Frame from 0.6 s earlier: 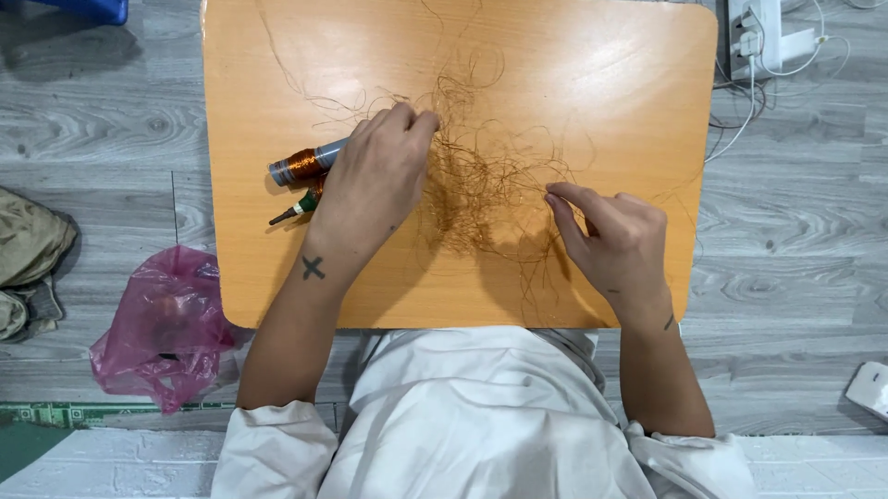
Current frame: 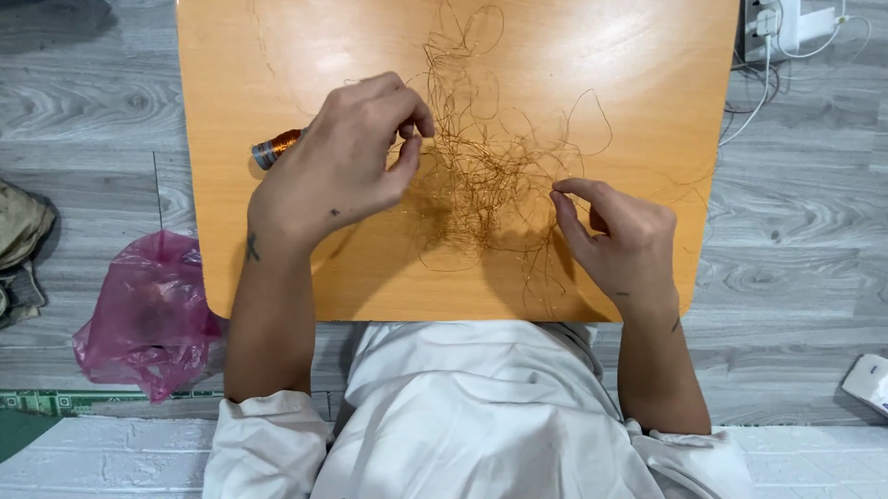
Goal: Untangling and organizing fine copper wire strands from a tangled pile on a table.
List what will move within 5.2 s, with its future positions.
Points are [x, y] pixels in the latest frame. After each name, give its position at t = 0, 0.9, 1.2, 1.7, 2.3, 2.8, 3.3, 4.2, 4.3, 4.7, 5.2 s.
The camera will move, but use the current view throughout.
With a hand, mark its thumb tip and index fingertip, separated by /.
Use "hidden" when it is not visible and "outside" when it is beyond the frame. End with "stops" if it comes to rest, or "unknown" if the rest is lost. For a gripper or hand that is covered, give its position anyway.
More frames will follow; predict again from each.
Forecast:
tangled copper wire pile: [483, 173] [503, 172] [493, 166] [493, 158] [494, 155] [496, 155] [498, 153] [500, 157] [500, 156] [503, 154] [502, 146]
left hand: [412, 140]/[424, 137] [515, 182]/[513, 148] [509, 172]/[515, 148] [508, 159]/[504, 150] [508, 148]/[500, 141] [512, 141]/[504, 136] [518, 131]/[509, 127] [530, 161]/[510, 142] [524, 147]/[508, 139] [543, 154]/[534, 139] [519, 137]/[520, 134]
right hand: [564, 192]/[560, 195] [550, 176]/[550, 179] [539, 161]/[540, 163] [546, 140]/[549, 145] [545, 144]/[547, 149] [541, 154]/[541, 162] [535, 174]/[534, 178] [566, 150]/[568, 152] [565, 151]/[566, 153] [554, 155]/[555, 159] [570, 145]/[568, 151]

